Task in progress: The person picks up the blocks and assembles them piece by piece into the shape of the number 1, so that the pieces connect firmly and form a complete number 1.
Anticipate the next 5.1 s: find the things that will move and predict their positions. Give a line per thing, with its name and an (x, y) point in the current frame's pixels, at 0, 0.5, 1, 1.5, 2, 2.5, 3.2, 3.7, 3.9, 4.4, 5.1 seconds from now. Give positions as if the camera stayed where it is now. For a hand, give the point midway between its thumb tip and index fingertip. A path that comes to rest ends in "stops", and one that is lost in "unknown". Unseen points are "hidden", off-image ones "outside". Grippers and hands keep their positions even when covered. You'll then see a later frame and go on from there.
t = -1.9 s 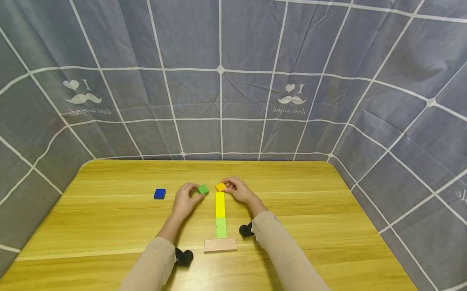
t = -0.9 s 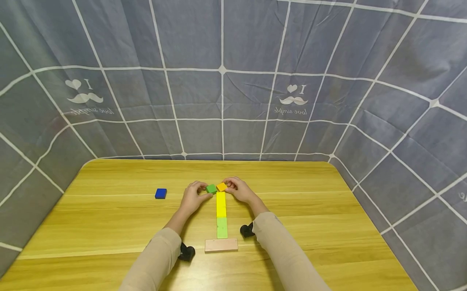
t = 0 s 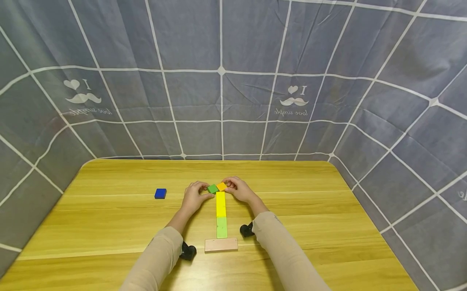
left hand: (209, 191) (209, 191) (209, 191) (209, 192) (209, 192) (208, 191) (188, 184) (167, 185) (163, 187) (157, 192) (156, 192)

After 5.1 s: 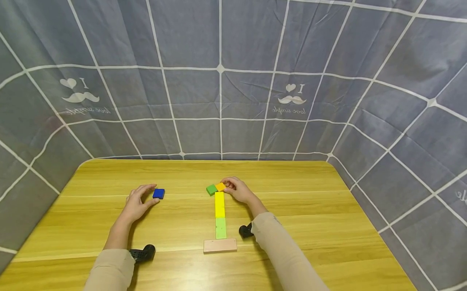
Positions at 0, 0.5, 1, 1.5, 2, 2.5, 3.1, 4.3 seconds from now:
blue square block: (158, 193) (159, 194) (158, 193) (158, 193) (167, 191) (182, 192) (195, 192) (204, 194)
left hand: (154, 192) (153, 193) (153, 194) (153, 194) (162, 193) (177, 193) (192, 194) (201, 197)

